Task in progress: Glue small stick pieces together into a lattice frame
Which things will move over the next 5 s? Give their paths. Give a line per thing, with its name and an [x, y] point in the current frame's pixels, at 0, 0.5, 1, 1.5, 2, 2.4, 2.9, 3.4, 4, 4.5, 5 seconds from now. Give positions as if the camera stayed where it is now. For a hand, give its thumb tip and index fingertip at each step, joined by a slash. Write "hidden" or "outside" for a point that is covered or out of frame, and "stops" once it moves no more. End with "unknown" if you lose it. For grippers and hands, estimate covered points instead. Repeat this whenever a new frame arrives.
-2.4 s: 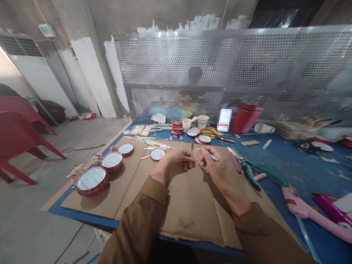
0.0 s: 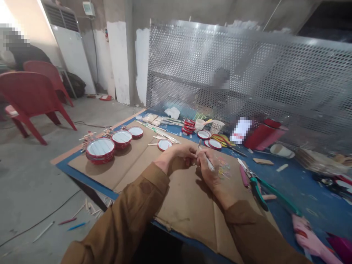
silver craft knife: [208, 161] [210, 158] [211, 156] [214, 156] [213, 155] [211, 155] [209, 152] [211, 150] [216, 157] stops
right hand: [201, 150]/[199, 159] [203, 146]/[202, 154] [203, 146]/[206, 148] [208, 144]/[206, 146] [206, 145]/[201, 149] [204, 146]/[199, 149] [222, 143]/[211, 150] [228, 141]/[211, 148] [209, 144]/[206, 149] stops

